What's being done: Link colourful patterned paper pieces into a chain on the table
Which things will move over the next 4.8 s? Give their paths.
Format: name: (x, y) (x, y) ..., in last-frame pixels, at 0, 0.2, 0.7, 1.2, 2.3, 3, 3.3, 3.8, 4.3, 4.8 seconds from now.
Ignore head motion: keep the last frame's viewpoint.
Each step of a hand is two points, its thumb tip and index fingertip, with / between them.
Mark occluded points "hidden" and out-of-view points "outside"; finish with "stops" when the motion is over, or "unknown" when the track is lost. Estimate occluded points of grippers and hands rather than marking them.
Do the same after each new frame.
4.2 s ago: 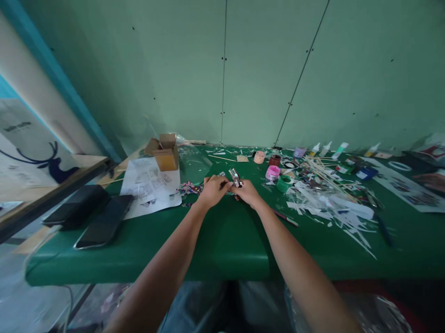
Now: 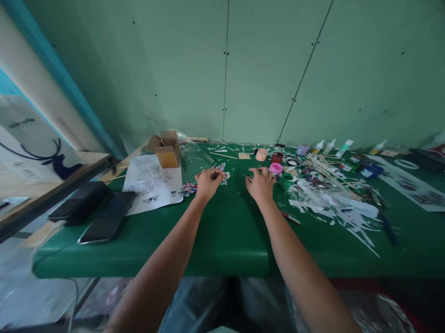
patterned paper strip chain: (222, 174) (224, 175) (226, 178) (225, 189) (222, 193) (223, 199) (222, 203) (215, 201) stops
small patterned paper piece: (188, 189) (188, 189) (188, 189) (188, 189) (204, 180) (209, 174) stops
left hand: (223, 173)/(223, 175) (224, 174)/(224, 176) (223, 177)/(225, 169) (222, 189)/(227, 177) (196, 172)/(185, 167) (201, 193)/(201, 190) (208, 192)/(210, 185) (218, 175)/(221, 171) (188, 184)/(186, 173) (178, 201)/(169, 186)
right hand: (247, 178)/(249, 173) (232, 177)/(230, 175) (232, 178)/(234, 180) (244, 180)/(238, 179) (244, 180)/(238, 177) (234, 184)/(238, 188) (224, 193)/(223, 192) (234, 159)/(234, 159) (205, 157)/(204, 158) (200, 160)/(201, 162)

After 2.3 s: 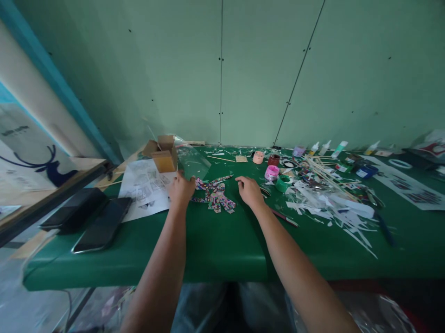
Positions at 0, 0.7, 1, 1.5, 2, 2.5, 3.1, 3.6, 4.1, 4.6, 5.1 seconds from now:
patterned paper strip chain: (220, 198) (220, 203) (219, 208) (212, 206) stops
white printed paper sheet: (146, 189) (146, 189) (146, 189) (146, 189) (146, 189) (146, 189) (146, 189) (148, 185) (143, 177) stops
small open cardboard box: (163, 154) (163, 154) (163, 154) (163, 154) (163, 154) (163, 154) (163, 154) (163, 154) (157, 155) (154, 155) (153, 155)
clear plastic sheet: (194, 163) (194, 163) (194, 163) (194, 163) (194, 163) (189, 168) (188, 161) (185, 157) (179, 151) (174, 148) (172, 147)
left hand: (193, 177)/(182, 172) (199, 199)/(198, 195) (205, 197)/(207, 190) (215, 179)/(218, 175) (185, 190)/(182, 178) (175, 207)/(166, 191) (174, 202)/(169, 186) (156, 192)/(167, 181) (149, 189)/(153, 179) stops
right hand: (241, 183)/(235, 181) (232, 188)/(235, 192) (222, 198)/(220, 196) (231, 162)/(231, 163) (202, 161)/(201, 163) (197, 164)/(198, 166) (190, 168)/(187, 168) (179, 175)/(179, 179) (178, 178)/(173, 182) (165, 180)/(168, 171) (174, 168)/(174, 167)

